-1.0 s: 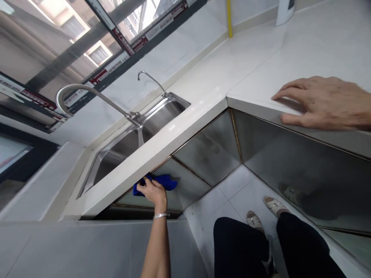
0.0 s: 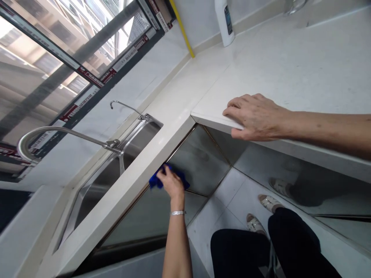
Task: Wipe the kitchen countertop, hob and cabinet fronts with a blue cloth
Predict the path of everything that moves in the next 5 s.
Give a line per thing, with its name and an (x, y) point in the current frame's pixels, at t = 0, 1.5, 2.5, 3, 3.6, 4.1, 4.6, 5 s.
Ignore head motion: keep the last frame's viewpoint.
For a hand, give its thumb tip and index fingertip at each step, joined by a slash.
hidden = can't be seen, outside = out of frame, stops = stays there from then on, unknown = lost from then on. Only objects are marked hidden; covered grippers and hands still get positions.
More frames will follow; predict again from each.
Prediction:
blue cloth: (169, 177) (183, 159) (199, 139) (193, 189) (224, 245) outside hidden hidden
left hand: (173, 170)/(167, 164) (184, 152)/(183, 143) (199, 132)/(200, 126) (181, 168)/(189, 171) (204, 237)/(204, 183) (313, 268)/(293, 184) outside/(344, 96) (332, 117)/(319, 100)
right hand: (230, 130)/(227, 119) (231, 129)/(228, 120) (231, 128)/(227, 119) (231, 129)/(224, 121) (249, 238)/(233, 179) unknown

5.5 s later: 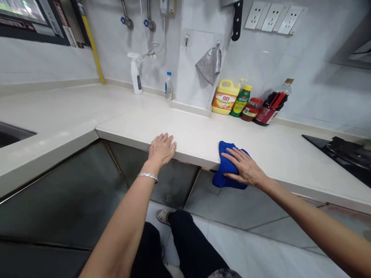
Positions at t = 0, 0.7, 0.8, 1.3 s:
blue cloth: (230, 166) (225, 163) (222, 163) (236, 185)
right hand: (226, 174)/(222, 155) (223, 173)/(221, 154) (219, 171)/(219, 153) (236, 192)/(227, 183)

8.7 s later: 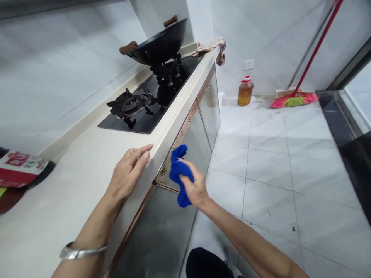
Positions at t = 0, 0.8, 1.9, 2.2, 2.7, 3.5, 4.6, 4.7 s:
blue cloth: (181, 175) (183, 139) (201, 111) (195, 119) (181, 143) (188, 126) (194, 127) (192, 131)
left hand: (151, 153)/(153, 147) (158, 156)/(153, 141) (158, 154)/(155, 144) (157, 153)/(155, 141) (157, 149)/(156, 139) (158, 152)/(156, 141) stops
right hand: (181, 176)/(177, 163) (184, 147)/(173, 139) (200, 108)/(194, 102) (196, 119)/(188, 112) (180, 156)/(169, 147) (193, 132)/(180, 125) (193, 127)/(183, 113) (191, 132)/(180, 118)

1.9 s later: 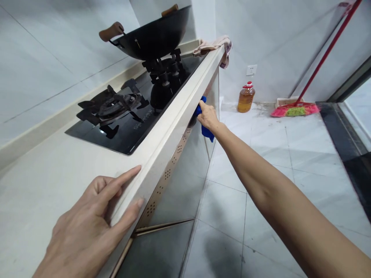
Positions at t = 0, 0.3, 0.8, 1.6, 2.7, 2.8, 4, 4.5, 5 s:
blue cloth: (203, 119) (197, 130) (177, 165) (187, 140) (195, 140) (192, 146) (151, 254) outside outside
right hand: (202, 115)/(195, 107) (197, 130)/(188, 120) (176, 185)/(160, 172) (194, 147)/(176, 138) (194, 140)/(182, 123) (191, 147)/(177, 129) (156, 276)/(133, 249) outside outside

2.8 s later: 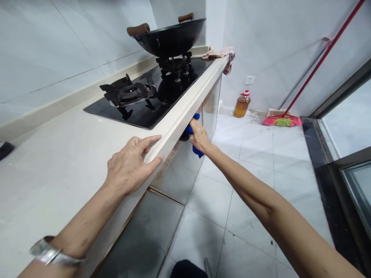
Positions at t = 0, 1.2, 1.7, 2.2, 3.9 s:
blue cloth: (194, 134) (159, 202) (119, 261) outside outside
right hand: (194, 134)/(184, 118) (161, 217)/(145, 198) outside/(105, 266) outside outside

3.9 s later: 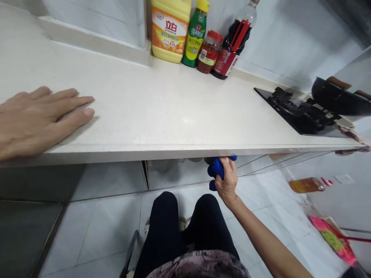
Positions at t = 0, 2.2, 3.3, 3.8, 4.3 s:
blue cloth: (219, 169) (267, 163) (206, 162) (168, 168) (143, 175)
right hand: (222, 174)/(217, 156) (271, 165)/(265, 153) (206, 172)/(200, 154) (173, 176)/(159, 161) (154, 183)/(130, 169)

